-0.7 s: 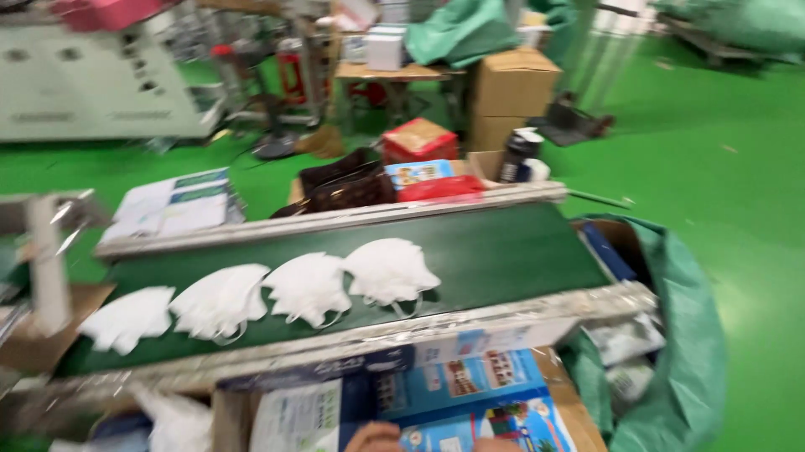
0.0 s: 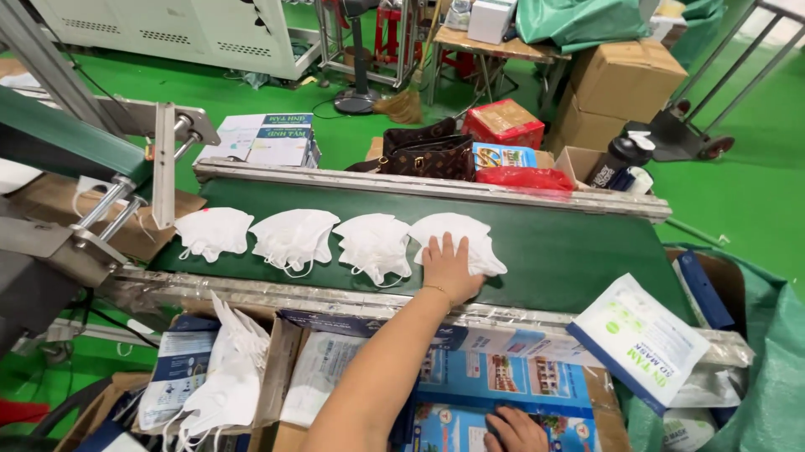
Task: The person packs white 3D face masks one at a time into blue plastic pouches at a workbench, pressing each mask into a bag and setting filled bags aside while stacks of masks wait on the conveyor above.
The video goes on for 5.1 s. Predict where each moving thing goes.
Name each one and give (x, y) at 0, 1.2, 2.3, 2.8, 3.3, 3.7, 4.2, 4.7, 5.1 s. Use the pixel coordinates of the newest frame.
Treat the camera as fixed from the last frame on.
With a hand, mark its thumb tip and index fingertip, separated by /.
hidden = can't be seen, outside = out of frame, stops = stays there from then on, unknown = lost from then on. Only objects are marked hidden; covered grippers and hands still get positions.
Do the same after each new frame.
stack of white masks: (458, 244) (479, 429) (528, 417) outside (496, 433) hidden hidden hidden hidden
stack of white masks: (375, 246) (375, 246) (375, 246) (375, 246) (375, 246) (375, 246) (375, 246) (375, 246) (450, 250)
blue and white mask pouch: (330, 377) (330, 377) (349, 378) (380, 376) (419, 409) outside outside (474, 436) (601, 344)
left hand: (481, 280)/(467, 234) outside/(462, 381) (389, 385)/(387, 361) (419, 392)/(411, 393) (457, 434)/(451, 427) (465, 439)/(462, 435) (454, 441)/(443, 434) (454, 399)/(451, 396) (492, 287)/(470, 236)
right hand: (488, 432)/(492, 415) (481, 448)/(510, 389) (528, 431)/(529, 409) outside/(466, 427) outside/(479, 443) outside outside/(467, 437) (535, 439)/(535, 422) (636, 377)/(628, 353)

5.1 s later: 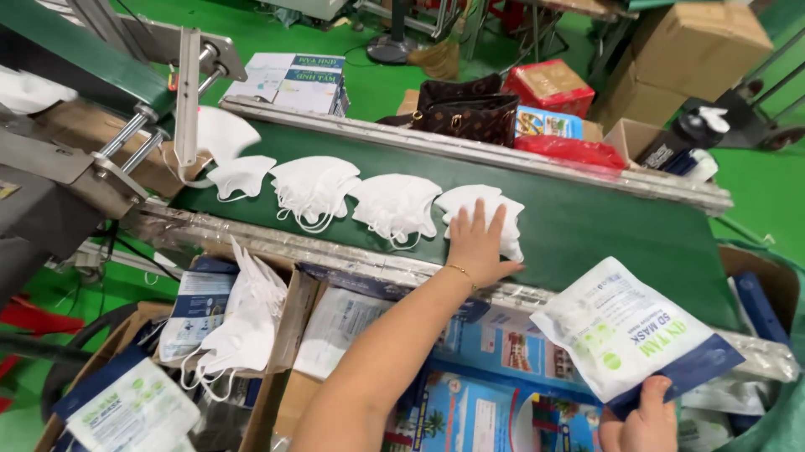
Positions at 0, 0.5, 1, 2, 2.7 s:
stack of white masks: (482, 218) (543, 274) (518, 375) (491, 385) (491, 391)
blue and white mask pouch: (633, 335) (737, 276) hidden hidden hidden
blue and white mask pouch: (346, 331) (346, 331) (346, 331) (368, 335) (431, 364)
left hand: (520, 262)/(504, 205) (512, 288)/(522, 266) (481, 404)/(501, 342) (402, 335)/(399, 324) (468, 398)/(456, 396)
right hand: (667, 374)/(659, 347) (584, 364)/(583, 331) (491, 413)/(526, 360) (514, 415)/(514, 386) (475, 414)/(470, 411)

